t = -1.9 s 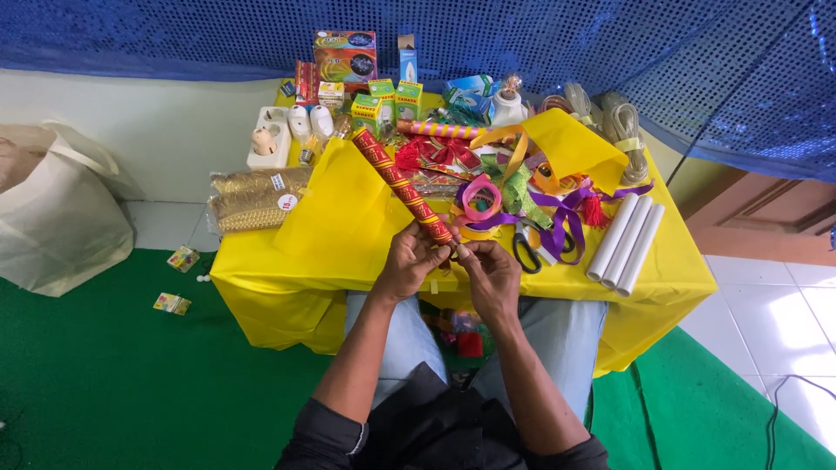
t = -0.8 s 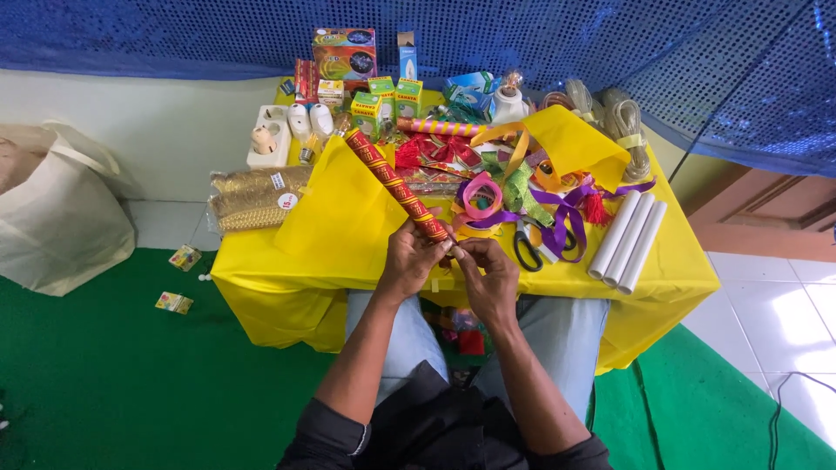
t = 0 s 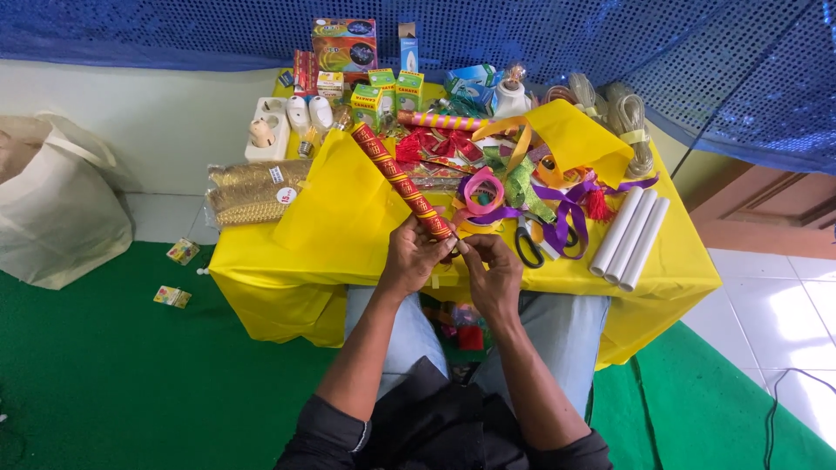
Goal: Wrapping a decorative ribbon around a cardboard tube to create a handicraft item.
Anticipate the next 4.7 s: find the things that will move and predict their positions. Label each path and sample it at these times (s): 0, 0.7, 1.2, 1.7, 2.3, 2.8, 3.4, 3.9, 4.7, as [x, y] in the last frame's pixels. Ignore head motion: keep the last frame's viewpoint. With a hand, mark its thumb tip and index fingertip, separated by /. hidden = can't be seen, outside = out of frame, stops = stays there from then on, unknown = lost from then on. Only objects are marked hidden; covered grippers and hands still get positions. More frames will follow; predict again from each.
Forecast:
tube wrapped in red and gold ribbon: [404, 183] [395, 183] [395, 184] [391, 187] [382, 197] [381, 206] [387, 209] stops
left hand: [456, 247]/[445, 211] [452, 237]/[435, 210] [451, 240]/[439, 212] [445, 240]/[440, 213] [441, 238]/[436, 215] [446, 244]/[439, 220] [448, 248]/[443, 223] [437, 233]/[445, 222] [440, 238]/[442, 220]

